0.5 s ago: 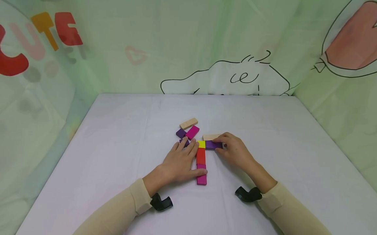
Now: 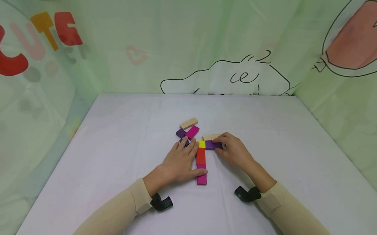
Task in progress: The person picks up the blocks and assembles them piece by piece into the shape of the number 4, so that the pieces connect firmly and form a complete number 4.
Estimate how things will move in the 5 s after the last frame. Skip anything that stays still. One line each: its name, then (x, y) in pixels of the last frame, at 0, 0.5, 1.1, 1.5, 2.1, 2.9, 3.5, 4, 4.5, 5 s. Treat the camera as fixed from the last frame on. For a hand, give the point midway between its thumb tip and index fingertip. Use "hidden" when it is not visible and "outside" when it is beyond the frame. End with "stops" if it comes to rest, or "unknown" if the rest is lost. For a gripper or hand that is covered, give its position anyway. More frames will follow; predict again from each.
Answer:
small dark purple square block: (181, 133) (181, 133) (181, 133) (181, 133) (181, 133) (181, 133) (177, 125) stops
right hand: (223, 145) (223, 146) (212, 153) (209, 157) stops

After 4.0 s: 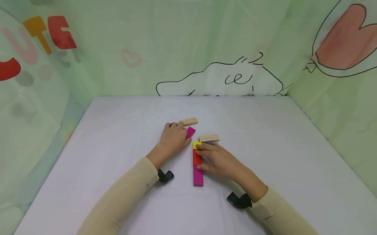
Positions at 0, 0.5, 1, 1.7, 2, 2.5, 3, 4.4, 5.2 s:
long magenta block: (190, 133) (190, 135) (188, 138) (183, 144) stops
left hand: (196, 136) (195, 136) (193, 138) (190, 144) (190, 145) (191, 145) (192, 145) (193, 143) (183, 134)

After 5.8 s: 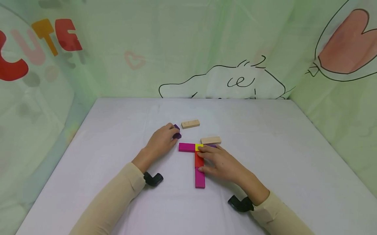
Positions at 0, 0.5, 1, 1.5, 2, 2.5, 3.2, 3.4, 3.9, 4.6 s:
small dark purple square block: (177, 136) (176, 137) (175, 139) (175, 141) (175, 142) (175, 144) stops
left hand: (187, 136) (186, 136) (185, 139) (186, 141) (185, 142) (185, 144) stops

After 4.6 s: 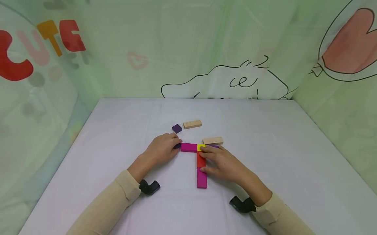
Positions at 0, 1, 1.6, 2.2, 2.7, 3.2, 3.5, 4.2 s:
long plain wooden block: (193, 124) (193, 124) (194, 124) (194, 124) (194, 124) (194, 128) (192, 131) (188, 132)
left hand: (189, 146) (194, 131) (200, 123) (200, 125) (200, 125) (199, 131) (198, 133) (193, 136)

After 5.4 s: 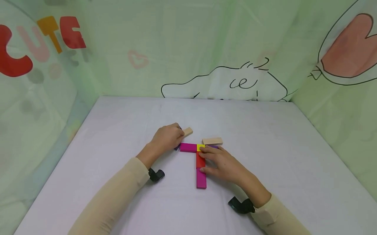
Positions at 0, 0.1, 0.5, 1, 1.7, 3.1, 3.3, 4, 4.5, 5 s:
small dark purple square block: (177, 129) (177, 129) (177, 129) (177, 129) (177, 129) (177, 129) (177, 129) (174, 131) (172, 125) (180, 122)
left hand: (192, 137) (193, 136) (189, 140) (189, 142) (192, 134) (195, 131) (194, 132) (184, 131) (182, 126) (189, 123)

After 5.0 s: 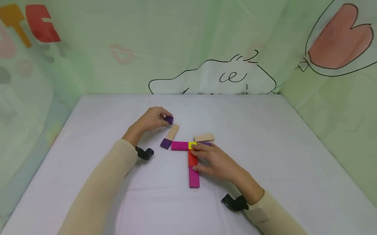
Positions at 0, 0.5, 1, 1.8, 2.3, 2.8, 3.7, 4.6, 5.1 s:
small dark purple square block: (169, 120) (175, 118) (177, 120) (177, 121) (178, 122) (178, 121) hidden (178, 122) (178, 122)
left hand: (179, 120) (185, 118) (187, 120) (188, 121) (188, 121) (188, 121) (206, 127) (216, 137) (214, 136)

